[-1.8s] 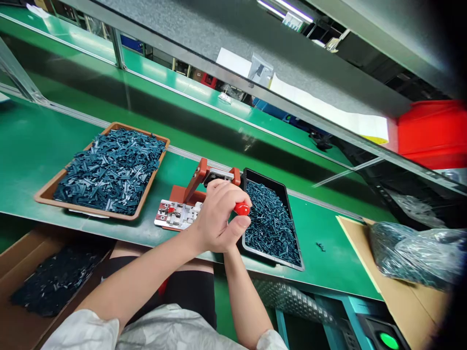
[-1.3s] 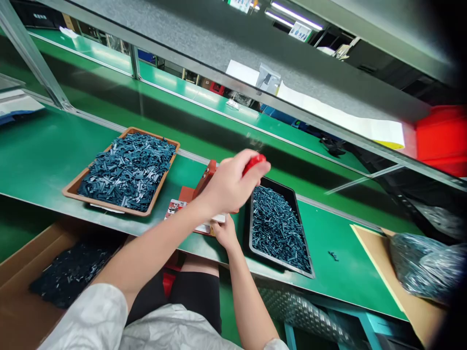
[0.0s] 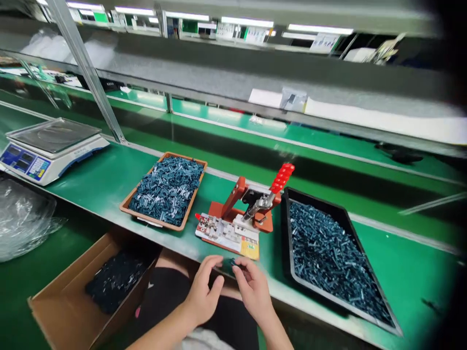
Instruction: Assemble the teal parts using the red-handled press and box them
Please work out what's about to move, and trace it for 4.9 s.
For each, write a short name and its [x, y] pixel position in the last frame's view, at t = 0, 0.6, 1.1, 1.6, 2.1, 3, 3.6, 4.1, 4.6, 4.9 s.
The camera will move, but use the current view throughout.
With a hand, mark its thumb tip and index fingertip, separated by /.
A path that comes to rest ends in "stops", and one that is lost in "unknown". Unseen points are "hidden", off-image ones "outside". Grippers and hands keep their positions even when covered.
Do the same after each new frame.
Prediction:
teal plastic assembly: [228, 264] [212, 268] [121, 259] hidden hidden hidden hidden hidden hidden hidden
flat teal plastic part: hidden hidden hidden hidden [179, 210] [219, 224] hidden hidden hidden hidden
thin teal plastic part: hidden hidden hidden [306, 253] [290, 253] [255, 241] [253, 238] hidden hidden hidden
left hand: [221, 276]/[224, 260] [210, 267]/[212, 263] [123, 257]/[124, 256] [165, 227]/[166, 227] [178, 213]/[181, 208] [213, 225]/[214, 221] [227, 227]/[228, 229] [230, 237]/[232, 232] stops
right hand: [236, 262]/[234, 262] [215, 273]/[210, 271] [297, 253]/[303, 256] [305, 251]/[301, 250] [288, 255]/[283, 249] [260, 243]/[254, 239] [257, 243]/[254, 238] [239, 231]/[235, 225] stops

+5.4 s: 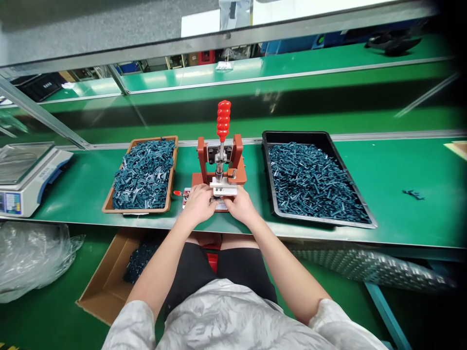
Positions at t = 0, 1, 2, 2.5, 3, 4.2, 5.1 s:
red ribbed press handle: [223, 120] [223, 120] [223, 120] [232, 179] [225, 132] [222, 122] [222, 122]
left hand: [217, 202]/[219, 196] [190, 182]/[188, 176] [201, 152]/[197, 138] [245, 183]/[249, 168] [230, 120]/[246, 121] [192, 210]/[182, 196] [133, 256]/[129, 252]

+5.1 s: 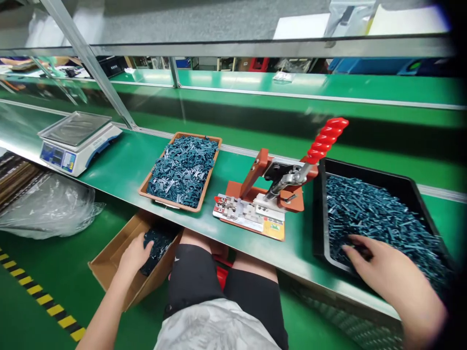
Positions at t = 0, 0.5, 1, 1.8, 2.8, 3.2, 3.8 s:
flat teal plastic part: hidden [189, 192] [179, 184] [246, 202] hidden hidden hidden
thin teal plastic part: hidden [359, 238] [371, 229] [282, 225] [272, 219] hidden hidden
left hand: [151, 239]/[147, 234] [192, 193]/[187, 195] [180, 187]/[172, 191] [240, 205]/[242, 204] [250, 211]/[249, 212] [251, 216]/[250, 212] [253, 217]/[253, 214]
right hand: [341, 243]/[343, 241] [355, 236]/[352, 237] [385, 237]/[373, 228] [284, 227]/[281, 228] [276, 221]/[273, 222] [260, 213]/[257, 206] [264, 214]/[259, 206]

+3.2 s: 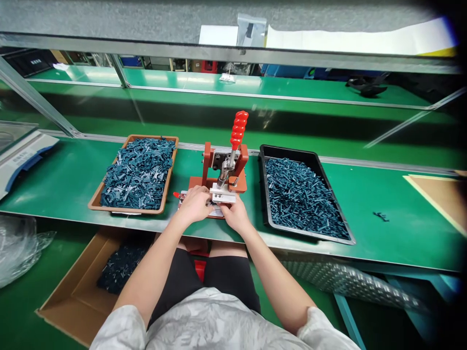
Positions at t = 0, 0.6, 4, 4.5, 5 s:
small red-tipped clamp lever: [177, 194] [177, 194] [186, 196] [183, 194] [181, 192]
left hand: [213, 207]/[212, 204] [213, 207]/[214, 204] [184, 190]/[183, 203] unknown

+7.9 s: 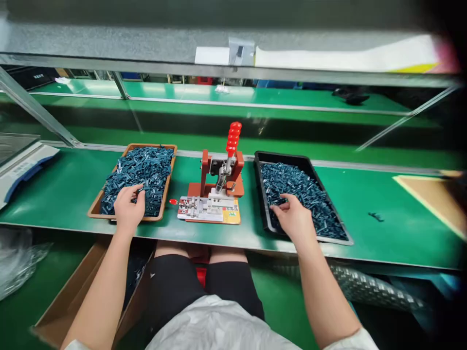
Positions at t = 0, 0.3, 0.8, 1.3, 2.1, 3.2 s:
flat teal plastic part: [141, 190] [180, 205] [206, 202] hidden hidden hidden
thin teal plastic part: [276, 202] [246, 216] [232, 215] [231, 213] [228, 210] hidden
left hand: [142, 191]/[141, 187] [180, 205]/[176, 201] [206, 203]/[206, 204] [210, 203]/[211, 202] [214, 212]/[214, 206] [215, 213]/[216, 208]
right hand: [274, 203]/[278, 196] [251, 217]/[246, 216] [233, 216]/[230, 214] [236, 216]/[230, 212] [229, 211]/[227, 210] [221, 210]/[218, 205]

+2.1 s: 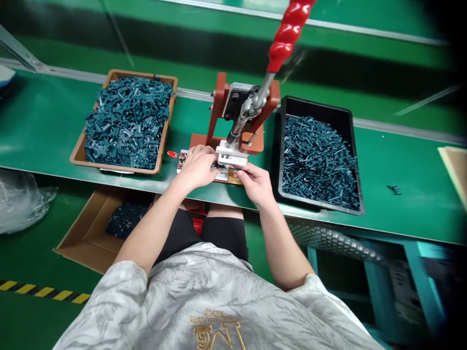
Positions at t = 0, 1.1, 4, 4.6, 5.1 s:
small red-tipped clamp lever: [171, 154] [171, 154] [191, 158] [183, 159] [184, 162]
left hand: [218, 170]/[218, 164] [219, 171]/[220, 165] [194, 151]/[194, 161] [180, 142]/[184, 163] [188, 151]/[190, 165]
right hand: [236, 170]/[233, 169] [226, 168]/[222, 162] [222, 165]/[223, 169] [222, 164]/[219, 161] [223, 165]/[222, 162]

